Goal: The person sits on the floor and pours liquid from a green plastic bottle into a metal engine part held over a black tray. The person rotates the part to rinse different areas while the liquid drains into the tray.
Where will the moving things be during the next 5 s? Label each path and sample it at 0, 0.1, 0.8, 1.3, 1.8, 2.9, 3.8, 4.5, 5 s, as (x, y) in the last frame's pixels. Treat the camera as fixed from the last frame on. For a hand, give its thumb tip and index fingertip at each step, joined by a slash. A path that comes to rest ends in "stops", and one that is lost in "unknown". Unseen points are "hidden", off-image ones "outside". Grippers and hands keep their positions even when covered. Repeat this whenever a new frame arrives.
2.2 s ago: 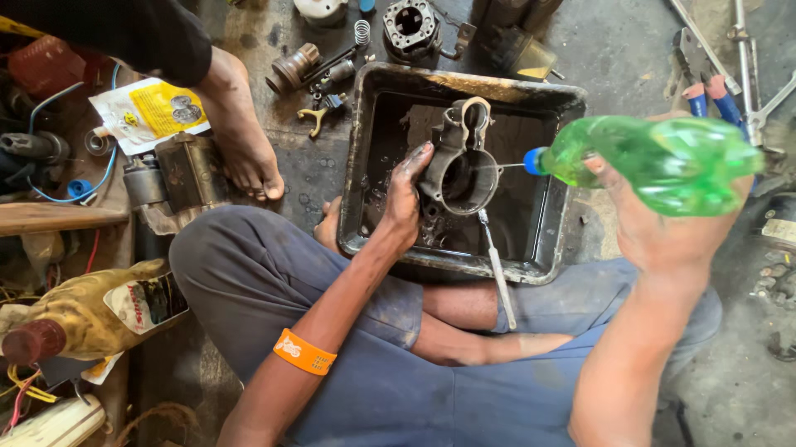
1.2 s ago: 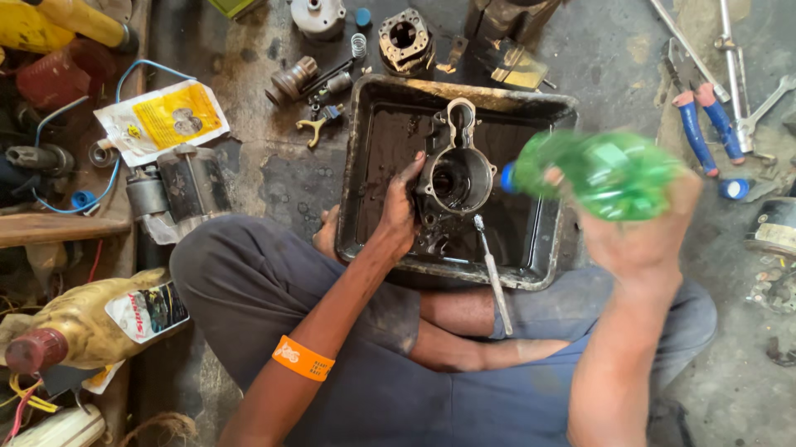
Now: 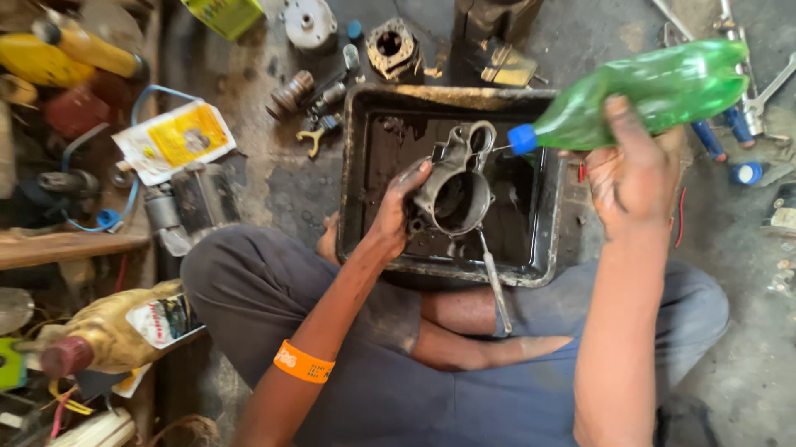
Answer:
green plastic bottle with blue cap: (641, 97) (665, 90) (790, 73) (751, 108) (664, 170) (641, 220) (654, 185) (663, 189) (631, 59)
metal engine housing: (455, 184) (450, 178) (301, 156) (413, 147) (454, 158) (467, 168) (466, 169) (459, 150) (448, 134)
left hand: (423, 165)/(443, 170) (424, 163)/(433, 149) (309, 280)/(116, 25) (374, 130)/(399, 123) (414, 150)/(443, 153) (429, 152)/(451, 160) (431, 154)/(451, 160) (451, 153)/(447, 154) (436, 128)/(447, 130)
right hand: (620, 106)/(622, 85) (668, 88)/(649, 82) outside/(778, 51) (769, 110)/(756, 93) (658, 170)/(714, 150) (599, 212)/(646, 193) (615, 175)/(660, 160) (605, 178)/(626, 166) (634, 60)/(620, 36)

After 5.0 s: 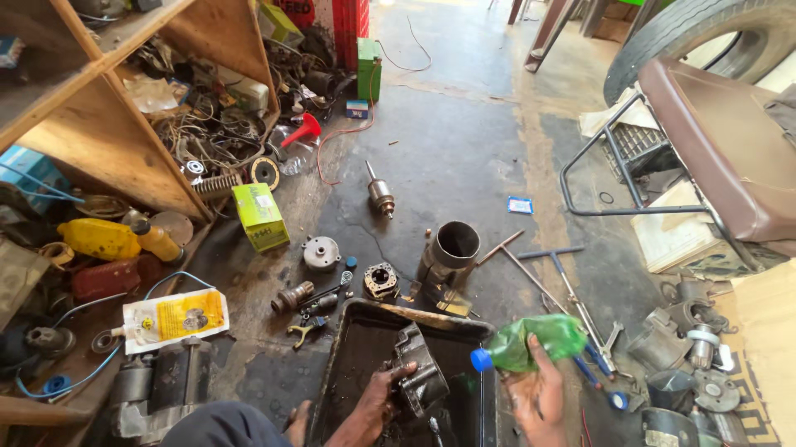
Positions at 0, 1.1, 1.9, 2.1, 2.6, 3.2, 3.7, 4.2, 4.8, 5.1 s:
green plastic bottle with blue cap: (535, 341) (544, 360) (577, 370) (553, 382) (549, 400) (550, 402) (557, 402) (569, 411) (566, 398) (579, 402)
metal engine housing: (419, 370) (415, 375) (416, 389) (416, 392) (417, 395) (420, 404) (435, 410) (426, 398) stops
left hand: (412, 364)/(417, 367) (391, 357)/(409, 356) (409, 370)/(413, 371) (412, 373)/(408, 372) (417, 376)/(408, 372) (420, 383)/(418, 384) (436, 408)/(431, 392) (423, 391)/(417, 370) (421, 388)/(429, 396) (412, 381)/(428, 391)
right hand: (536, 343)/(527, 327) (576, 350)/(557, 331) (595, 369)/(580, 360) (552, 385)/(565, 365) (519, 398)/(549, 385) (532, 397)/(556, 383) (543, 398)/(573, 388) (566, 413)/(578, 402) (555, 395)/(585, 386) (574, 402)/(604, 396)

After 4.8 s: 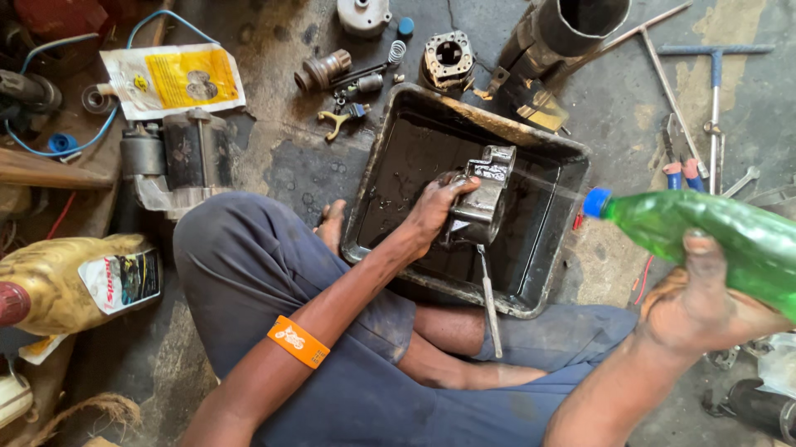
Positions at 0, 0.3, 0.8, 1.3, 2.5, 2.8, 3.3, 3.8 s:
green plastic bottle with blue cap: (709, 238) (723, 244) (748, 255) (711, 260) (679, 244) (704, 234) (778, 267) (761, 245)
metal engine housing: (480, 199) (482, 196) (479, 199) (482, 204) (488, 200) (488, 193) (497, 189) (493, 182)
left hand: (474, 180)/(480, 189) (463, 170)/(481, 184) (455, 173)/(474, 181) (462, 176)/(479, 189) (461, 177)/(478, 187) (481, 198)/(481, 177) (483, 221)/(504, 170) (486, 212)/(499, 163)
right hand: (697, 233)/(753, 227) (716, 244)/(774, 245) (672, 264)/outside (654, 252)/(743, 238) (630, 223)/(714, 206) (657, 208)/(747, 197) (737, 235)/outside (718, 224)/outside

